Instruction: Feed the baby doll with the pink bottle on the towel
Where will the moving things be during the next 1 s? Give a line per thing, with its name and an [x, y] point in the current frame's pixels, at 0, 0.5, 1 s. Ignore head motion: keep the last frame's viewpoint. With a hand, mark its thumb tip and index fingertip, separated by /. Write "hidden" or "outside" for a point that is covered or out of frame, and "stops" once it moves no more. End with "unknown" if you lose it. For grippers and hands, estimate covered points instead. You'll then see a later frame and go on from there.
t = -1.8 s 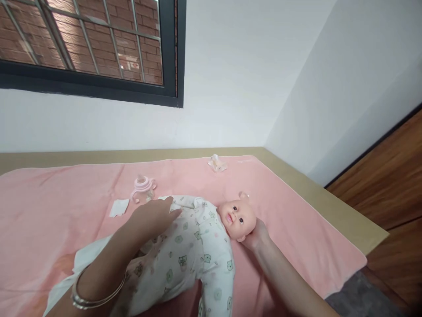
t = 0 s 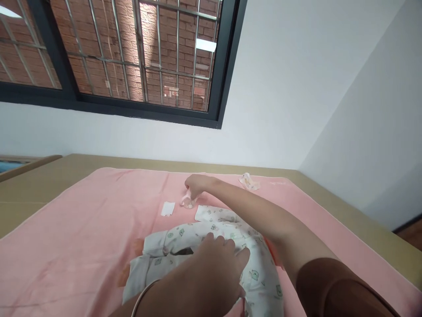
pink baby bottle with handles: [188, 198] [248, 192] [253, 207]
left hand: [244, 293]/[244, 264] [245, 305]/[246, 275] [236, 287]/[248, 265]
right hand: [193, 200]/[189, 192] [259, 190]/[253, 186] [259, 205]/[254, 198]

